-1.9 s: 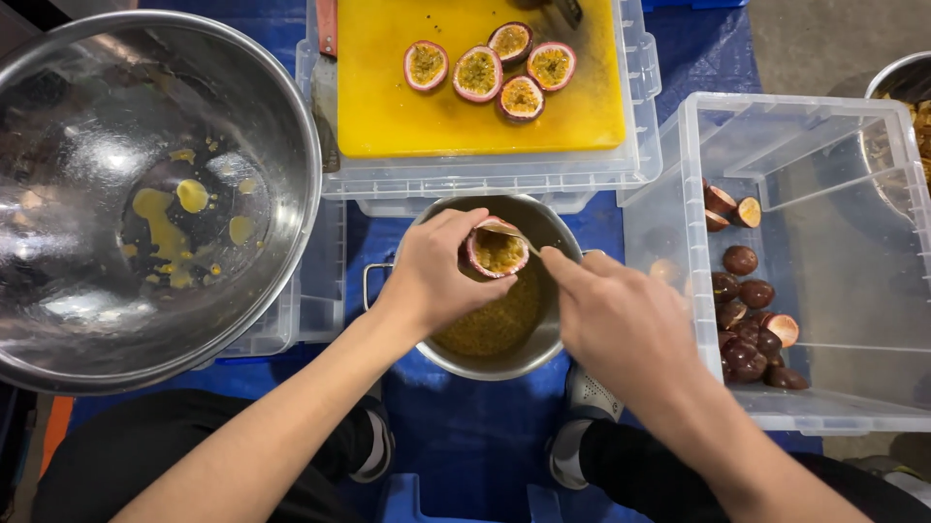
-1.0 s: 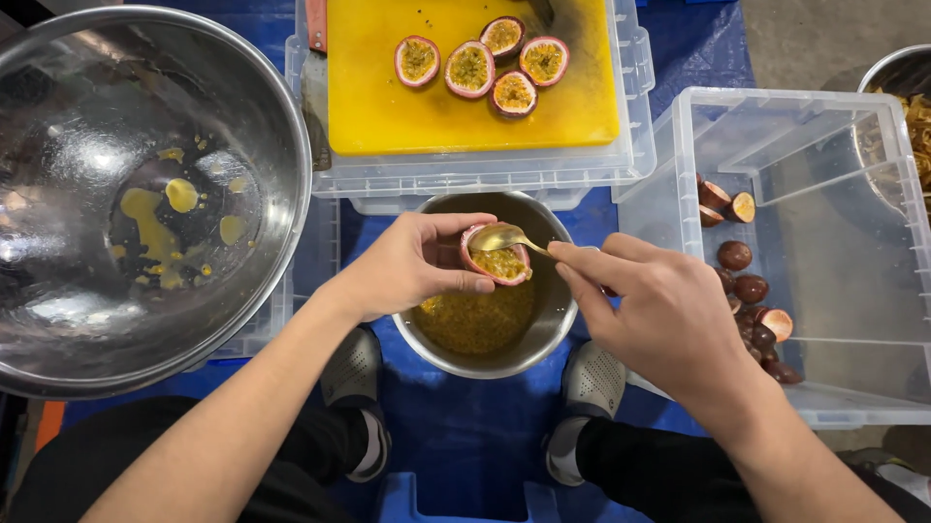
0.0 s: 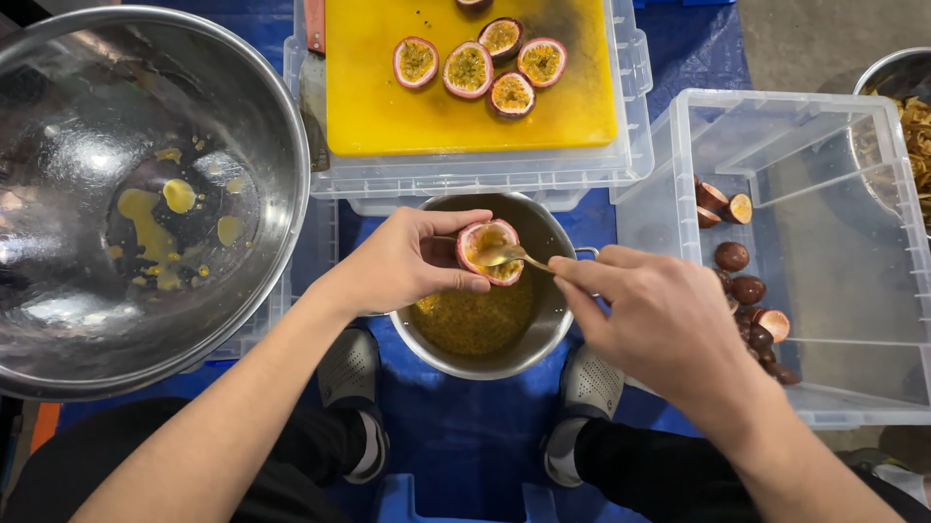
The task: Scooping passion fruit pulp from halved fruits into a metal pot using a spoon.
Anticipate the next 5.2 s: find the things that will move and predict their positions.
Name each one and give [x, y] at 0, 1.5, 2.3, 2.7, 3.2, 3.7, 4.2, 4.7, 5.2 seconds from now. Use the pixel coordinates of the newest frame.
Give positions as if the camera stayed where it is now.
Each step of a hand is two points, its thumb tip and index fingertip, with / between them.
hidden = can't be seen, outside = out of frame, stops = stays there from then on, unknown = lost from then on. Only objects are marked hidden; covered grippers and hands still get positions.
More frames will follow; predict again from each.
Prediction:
gold metal spoon: [524, 257] [535, 254] [532, 260] [530, 266] [533, 260] [530, 257] [528, 277] [553, 226] [542, 317]
passion fruit half: [490, 253] [479, 241] [491, 250] [484, 248] [471, 258] [461, 252] [461, 225] [469, 235] [448, 218]
left hand: [488, 292]/[500, 217] [457, 228]/[502, 225] [474, 246]/[507, 228] [495, 286]/[506, 218] [477, 292]/[505, 249] [471, 285]/[491, 245] [474, 256]/[482, 211] [484, 270]/[472, 218] [476, 251]/[463, 204]
right hand: [566, 279]/[552, 259] [578, 277]/[564, 268] [574, 282]/[560, 285] [562, 282]/[550, 273] [566, 277]/[547, 278] [563, 277]/[544, 278] [558, 289]/[544, 290] [589, 250]/[577, 238] [574, 330]/[562, 332]

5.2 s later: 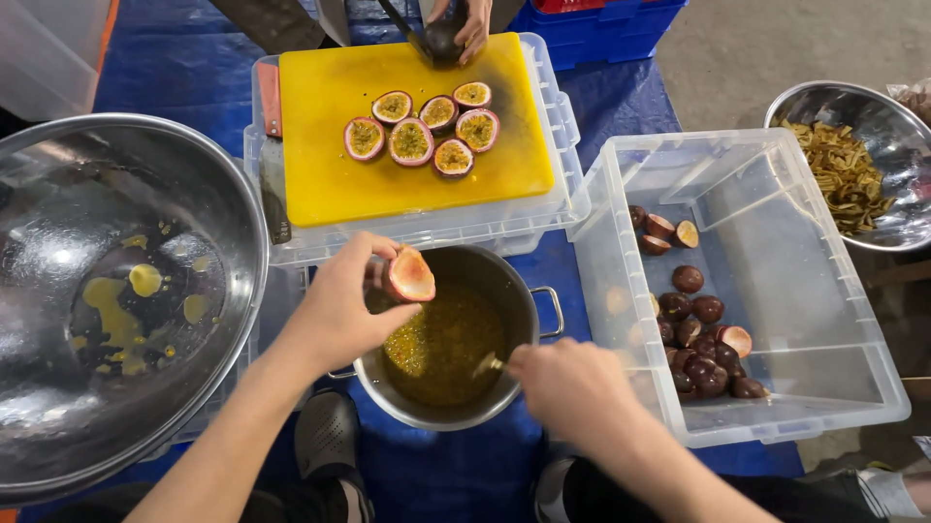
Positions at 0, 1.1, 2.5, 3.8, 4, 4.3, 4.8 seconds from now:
gold metal spoon: [498, 363] [488, 383] [469, 267] [457, 308] [452, 316] [463, 305] [457, 337]
passion fruit half: [407, 276] [684, 333] stops
passion fruit half: [452, 158] [454, 168] [436, 274] [440, 317] [428, 317] [427, 332] [426, 342]
left hand: [422, 308]/[406, 267] [463, 200]/[446, 141] [462, 317]/[427, 247] [450, 360]/[438, 289] [437, 360]/[429, 283] [422, 378]/[436, 301] [410, 381]/[443, 317]
right hand: [527, 372]/[519, 376] [526, 393]/[516, 394] [518, 310]/[488, 280] [504, 333]/[475, 311] [499, 338]/[468, 318] [514, 332]/[486, 315] [509, 351]/[474, 336]

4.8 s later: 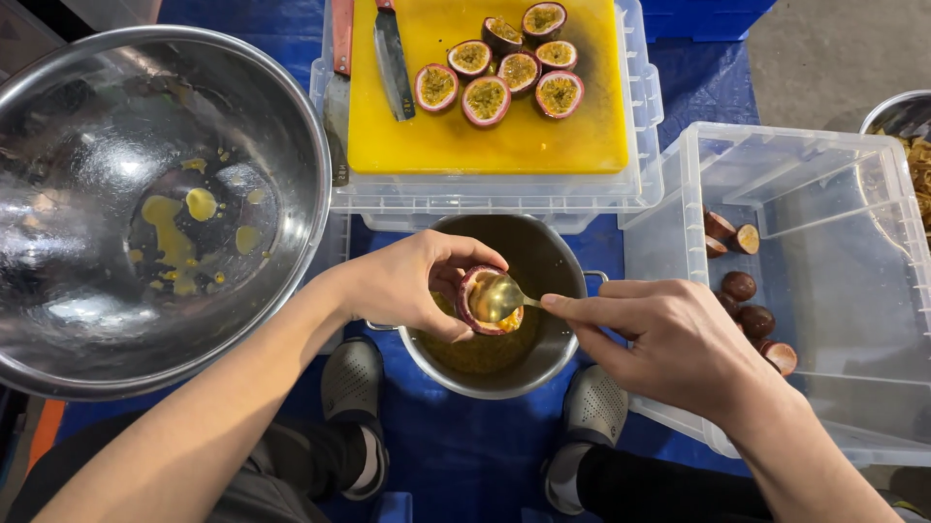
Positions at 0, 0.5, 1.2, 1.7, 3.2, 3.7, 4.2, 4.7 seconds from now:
gold metal spoon: [525, 301] [528, 303] [525, 310] [510, 294] [528, 263] [545, 260] [544, 270] [532, 280]
passion fruit half: [490, 301] [493, 309] [485, 303] [480, 287] [490, 249] [499, 246] [492, 257] [489, 265]
left hand: [470, 338]/[509, 279] [468, 344]/[514, 285] [468, 339]/[506, 285] [467, 324]/[501, 264] [481, 287]/[498, 234] [474, 274]/[504, 226] [471, 285]/[501, 231] [470, 298]/[507, 235]
right hand: [579, 323]/[544, 302] [583, 321]/[548, 303] [577, 333]/[543, 312] [553, 322]/[531, 319] [564, 302]/[541, 278] [586, 298]/[563, 275] [595, 302]/[559, 285] [598, 301]/[554, 293]

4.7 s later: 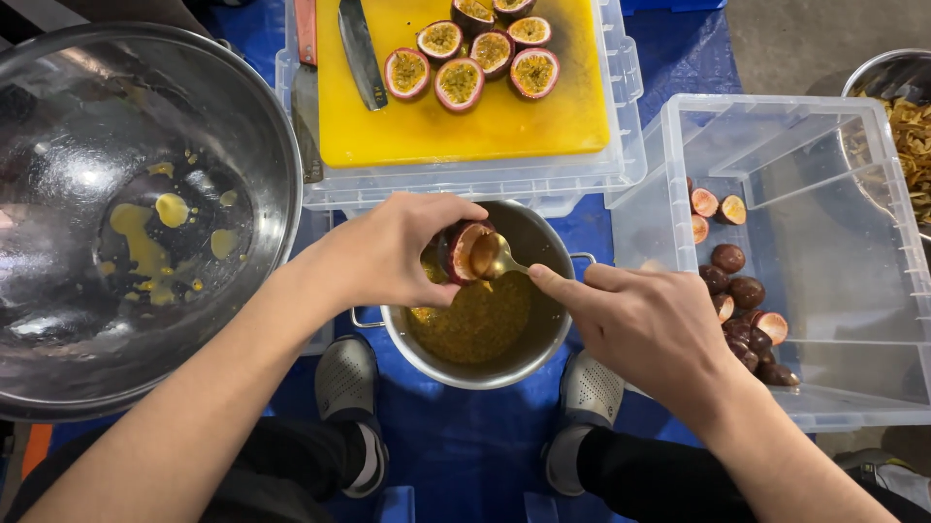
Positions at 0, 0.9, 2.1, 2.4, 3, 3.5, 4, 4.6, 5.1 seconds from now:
gold metal spoon: [515, 266] [511, 296] [518, 292] [526, 288] [565, 237] [532, 247] [529, 264] [530, 266] [529, 313]
passion fruit half: [470, 253] [485, 265] [489, 270] [468, 244] [496, 256] [490, 256] [447, 233] [444, 231] [477, 215]
left hand: [453, 288]/[487, 221] [470, 300]/[495, 243] [461, 285]/[490, 258] [450, 261]/[476, 230] [464, 269]/[497, 245] [470, 267]/[491, 237] [432, 239]/[453, 202] [427, 256]/[441, 207] [477, 258]/[476, 192]
right hand: [583, 282]/[538, 277] [526, 320]/[510, 290] [533, 303]/[517, 314] [547, 303]/[532, 309] [522, 280]/[526, 253] [484, 273]/[484, 280] [519, 289]/[511, 283] [545, 291]/[549, 279] [578, 332]/[558, 317]

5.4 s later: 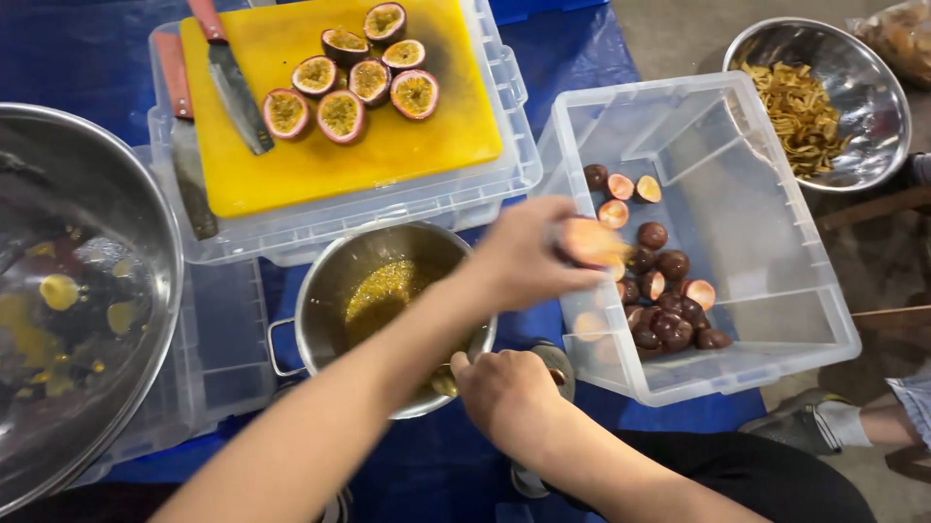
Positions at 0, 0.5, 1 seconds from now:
gold metal spoon: [447, 381] [464, 319] [409, 143]
left hand: [599, 282]/[576, 220] [400, 338]/[371, 287] [410, 406]/[387, 344]
right hand: [480, 383]/[468, 375] [489, 318]/[480, 304] [441, 147]/[426, 125]

